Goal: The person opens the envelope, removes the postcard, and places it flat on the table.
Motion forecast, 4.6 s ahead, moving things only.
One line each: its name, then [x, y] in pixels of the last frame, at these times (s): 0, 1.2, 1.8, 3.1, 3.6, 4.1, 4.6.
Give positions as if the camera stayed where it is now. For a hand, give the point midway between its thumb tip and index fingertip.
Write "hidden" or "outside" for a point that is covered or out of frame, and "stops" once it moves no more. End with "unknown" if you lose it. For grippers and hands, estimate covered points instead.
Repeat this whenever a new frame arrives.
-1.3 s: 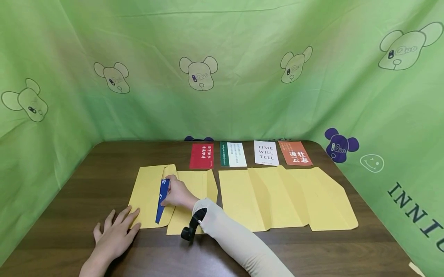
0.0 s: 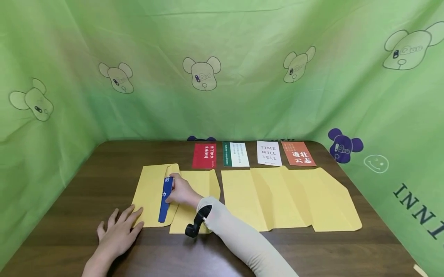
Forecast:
blue postcard with white Chinese text: [164, 199] [168, 198] [175, 192] [183, 169] [183, 164] [183, 157] [182, 150]
right hand: [180, 188] [190, 186] [199, 180] [206, 159] [204, 156] [202, 156] [203, 151]

